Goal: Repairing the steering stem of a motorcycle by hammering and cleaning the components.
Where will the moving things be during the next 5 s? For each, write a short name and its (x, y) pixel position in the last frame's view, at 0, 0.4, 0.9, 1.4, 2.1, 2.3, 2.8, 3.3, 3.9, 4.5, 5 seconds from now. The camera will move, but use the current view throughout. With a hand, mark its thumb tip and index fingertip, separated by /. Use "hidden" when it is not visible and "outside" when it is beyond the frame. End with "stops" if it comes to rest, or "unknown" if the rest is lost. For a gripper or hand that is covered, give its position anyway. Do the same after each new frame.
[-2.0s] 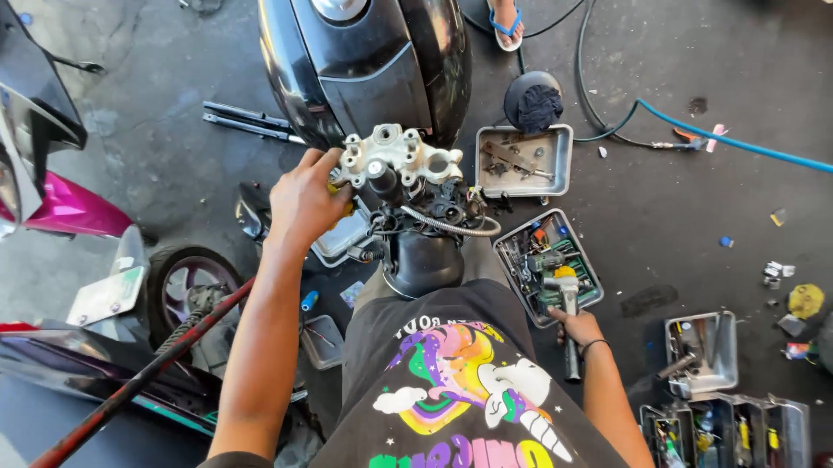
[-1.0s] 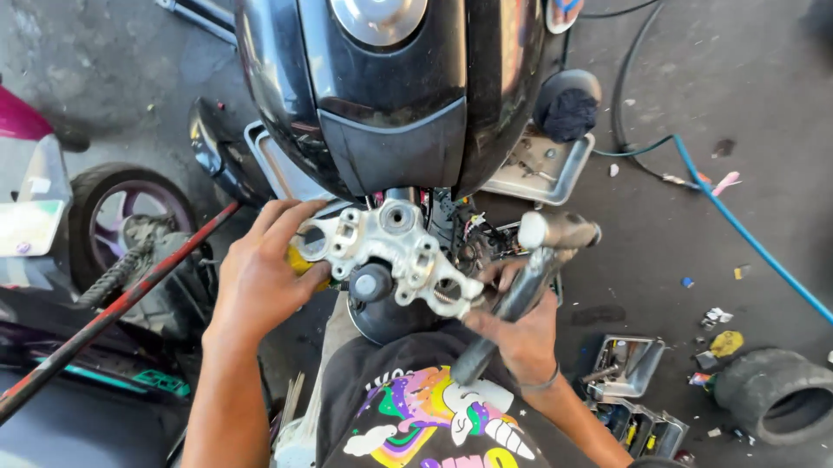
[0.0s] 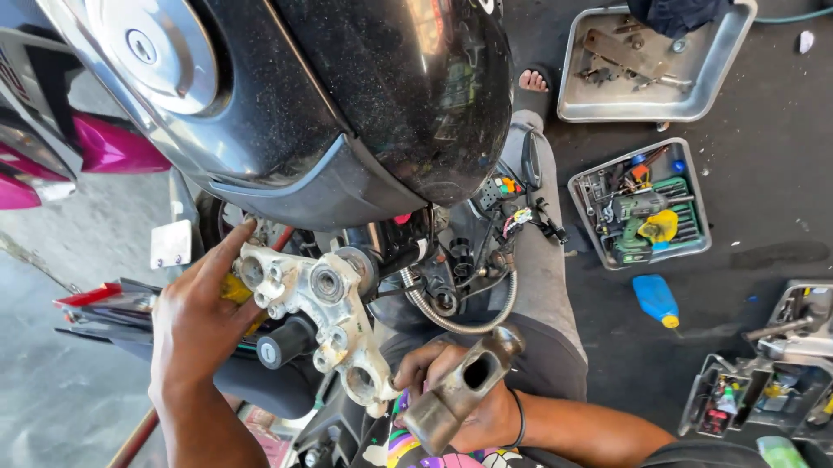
metal ball-peen hammer: (458, 396) (475, 380) (454, 346) (498, 331) (393, 341) (420, 341) (434, 337) (385, 355) (439, 343) (487, 345) (496, 326)
yellow rag: (238, 290) (251, 286) (159, 286) (397, 326) (369, 313) (364, 311) (364, 307) (362, 312) (362, 319) (367, 319) (370, 311)
left hand: (259, 301)/(249, 223) (250, 303)/(271, 228) (206, 310)/(160, 218) (404, 343)/(419, 304) (384, 346)/(381, 288) (382, 338)/(368, 278) (377, 340)/(367, 275) (374, 344)/(368, 277) (365, 348)/(375, 281) (367, 351)/(382, 279) (369, 348)/(386, 277)
right hand: (416, 431)/(431, 390) (405, 404)/(433, 382) (417, 370)/(431, 349) (459, 343)/(474, 326) (361, 364)/(375, 353) (386, 352)/(398, 340) (392, 350)/(398, 345) (367, 364)/(378, 353) (410, 357)/(422, 340) (454, 335)/(470, 327) (467, 324)/(475, 312)

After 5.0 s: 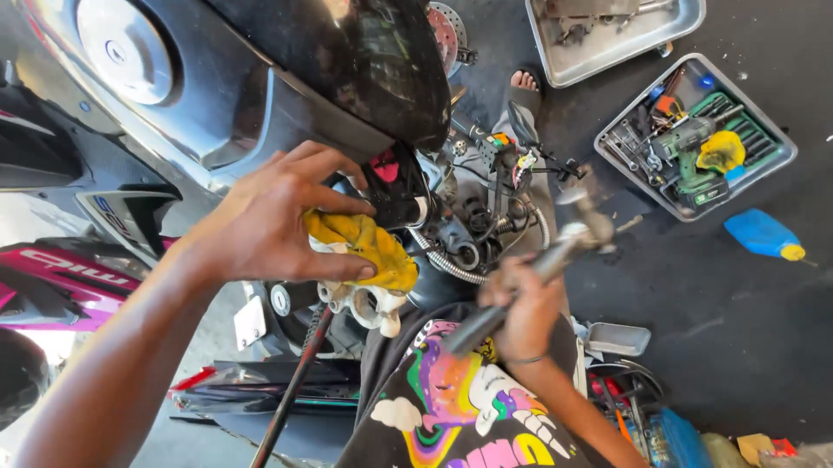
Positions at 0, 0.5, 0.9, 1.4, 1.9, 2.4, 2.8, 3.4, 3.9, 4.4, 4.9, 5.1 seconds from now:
metal ball-peen hammer: (536, 276) (550, 269) (561, 281) (565, 280) (512, 280) (484, 292) (471, 289) (458, 299) (441, 309) (424, 310) (424, 309) (431, 307)
yellow rag: (366, 247) (368, 242) (366, 251) (370, 247) (374, 246) (382, 249) (397, 246) (387, 260) (388, 274) (357, 228) stops
silver top triple clamp with ignition lock: (355, 298) (355, 298) (355, 298) (355, 298) (355, 298) (355, 298) (355, 298) (355, 298) (355, 298) (323, 255) (345, 264) (349, 270)
left hand: (369, 277)/(377, 218) (370, 273)/(376, 216) (366, 280)/(373, 214) (367, 273)/(374, 208) (387, 272)/(382, 213) (378, 238)/(381, 239) (373, 228)/(395, 225) (367, 229)/(395, 235) (372, 242)/(360, 251) (409, 281)/(377, 233) (402, 298)/(357, 235) (414, 318)/(353, 241)
right hand: (505, 283)/(509, 268) (512, 276)/(515, 266) (526, 281)/(537, 266) (526, 287)/(540, 268) (482, 304)/(490, 283) (451, 321)/(459, 306) (441, 321)/(445, 309) (427, 328)/(435, 320) (412, 333)/(424, 326) (400, 340)/(401, 311) (397, 338)/(413, 326) (407, 336)/(419, 322)

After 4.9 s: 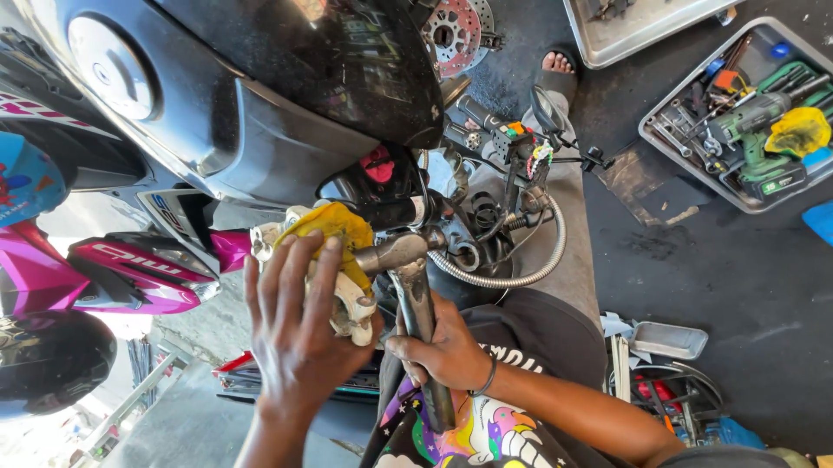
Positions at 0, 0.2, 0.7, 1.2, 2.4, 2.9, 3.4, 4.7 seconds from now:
metal ball-peen hammer: (416, 312) (424, 310) (444, 296) (491, 283) (515, 278) (454, 302) (407, 317) (499, 290)
silver top triple clamp with ignition lock: (319, 273) (326, 278) (325, 281) (327, 283) (331, 280) (334, 287) (330, 284) (328, 277)
left hand: (381, 305)/(332, 243) (389, 327)/(332, 248) (374, 302)/(323, 235) (361, 294)/(322, 241) (345, 299)/(323, 243) (358, 296)/(323, 247) (365, 303)/(323, 239) (370, 297)/(331, 243)
right hand: (388, 340)/(405, 328) (399, 339)/(412, 325) (423, 323)/(429, 319) (463, 309)/(475, 281) (469, 298)/(479, 290) (443, 314)/(454, 301) (391, 349)/(395, 341) (472, 304)/(481, 289)

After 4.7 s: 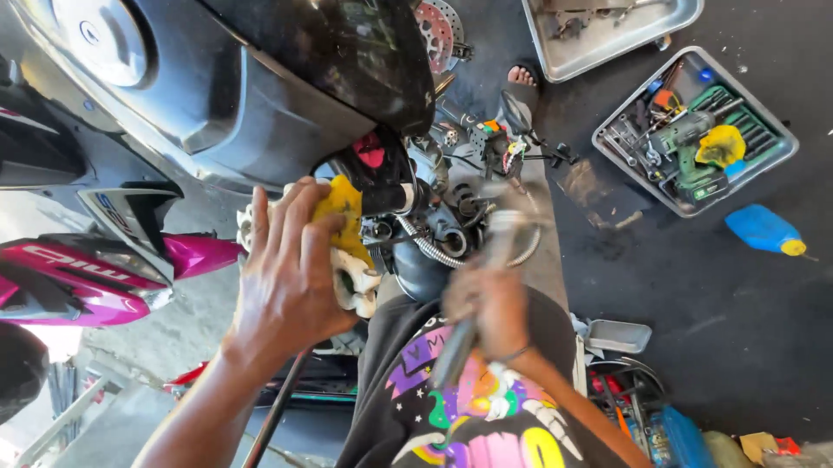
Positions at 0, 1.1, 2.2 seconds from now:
metal ball-peen hammer: (485, 276) (541, 258) (431, 84)
yellow rag: (341, 213) (207, 234) (284, 283)
silver top triple clamp with ignition lock: (328, 260) (298, 254) (329, 240)
left hand: (368, 280)/(335, 225) (200, 242)/(186, 249) (280, 291)/(280, 318)
right hand: (461, 290)/(469, 276) (503, 271)/(521, 263) (426, 185)/(428, 117)

